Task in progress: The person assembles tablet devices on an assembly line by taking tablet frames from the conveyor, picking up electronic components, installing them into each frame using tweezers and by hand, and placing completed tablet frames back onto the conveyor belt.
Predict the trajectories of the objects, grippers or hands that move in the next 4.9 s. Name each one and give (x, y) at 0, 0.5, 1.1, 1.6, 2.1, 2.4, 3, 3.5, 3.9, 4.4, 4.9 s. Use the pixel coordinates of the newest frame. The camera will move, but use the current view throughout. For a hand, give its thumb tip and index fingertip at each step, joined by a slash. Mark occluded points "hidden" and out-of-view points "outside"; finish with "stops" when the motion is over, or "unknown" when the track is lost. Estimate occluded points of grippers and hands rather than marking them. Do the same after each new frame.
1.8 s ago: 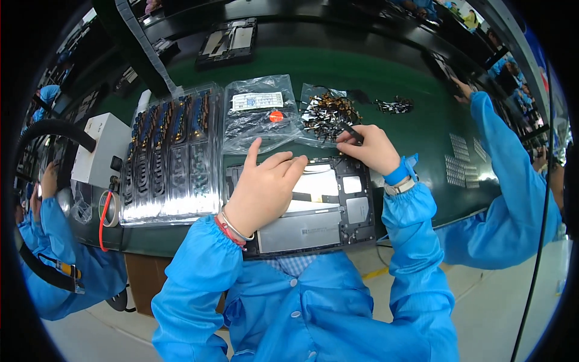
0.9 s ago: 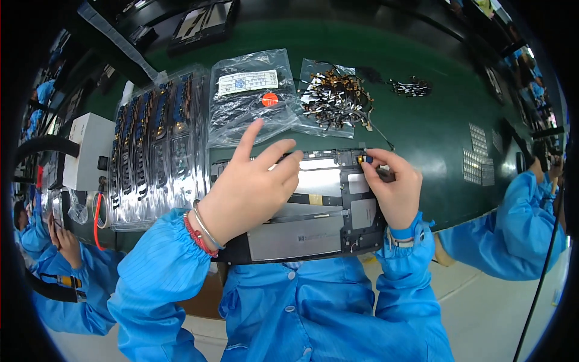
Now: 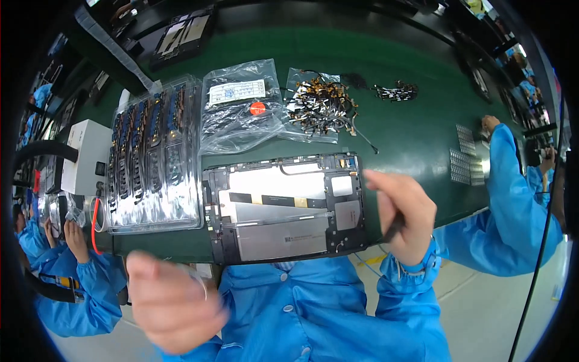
black tablet frame with silver panels: (285, 208) (287, 204) (299, 200) (352, 252) (307, 220) (299, 201) (301, 203) (310, 80) (297, 31) (258, 21) (258, 21)
black tablet frame with silver panels: (184, 36) (184, 36) (184, 36) (184, 36) (184, 36) (184, 36) (184, 36) (184, 36) (184, 36) (184, 36) (139, 65)
black tweezers: (394, 226) (306, 175) (369, 185) (363, 189) (357, 194) (319, 170) (382, 219) (381, 139) (374, 83) (362, 34) hidden
left hand: (230, 285)/(237, 286) (278, 274)/(291, 253) (340, 271)/(337, 243) (342, 297)/(376, 298) (341, 273)/(346, 258) (325, 239)/(328, 220) (241, 261)/(219, 235) (222, 271)/(196, 221) (195, 277)/(194, 254) (119, 94)/(125, 88) (144, 68)/(143, 70)
right hand: (384, 193)/(377, 173) (317, 171)/(295, 158) (357, 185)/(340, 158) (436, 196)/(437, 170) (361, 192)/(331, 165) (326, 175)/(309, 158) (369, 223)/(374, 193) (407, 106)/(399, 99) (340, 34)/(343, 39) (348, 43)/(344, 40) (364, 187)/(353, 169)

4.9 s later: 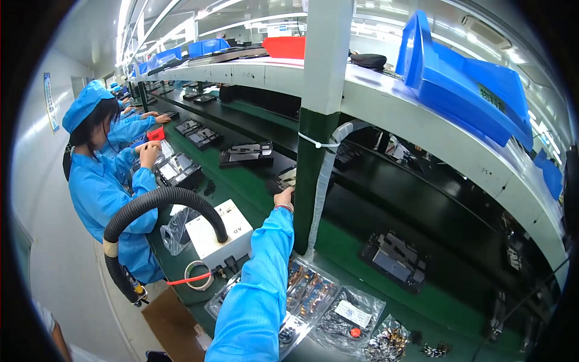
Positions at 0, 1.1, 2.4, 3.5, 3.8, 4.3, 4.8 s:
black tablet frame with silver panels: (294, 181) outside outside stops
black tweezers: hidden hidden (371, 344) outside outside (180, 302) (189, 319)
left hand: (296, 189)/(293, 188) outside/(238, 354) (337, 361)/(339, 348) (335, 359)/(338, 346) outside/(319, 361) (154, 296)/(162, 289) (159, 304)/(166, 299)
right hand: outside outside (358, 342)/(362, 333) outside outside (172, 299)/(170, 293) (175, 313)/(169, 305)

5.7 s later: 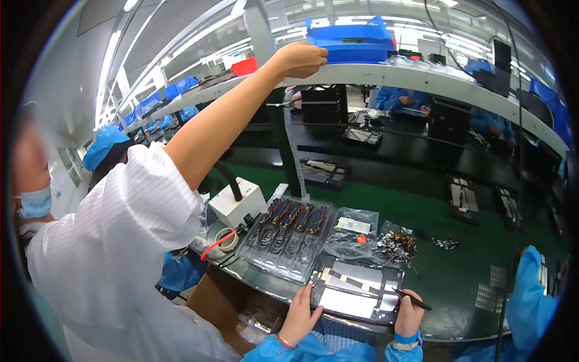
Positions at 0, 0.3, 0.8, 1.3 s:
black tweezers: (413, 300) (428, 297) (417, 297) (418, 298)
left hand: (321, 308)/(308, 285) (349, 274)/(341, 234) (359, 270)/(364, 245) (354, 291)/(370, 280)
right hand: (403, 298)/(407, 291) (417, 296)/(421, 288) (406, 295)/(407, 290) (408, 297)/(409, 291)

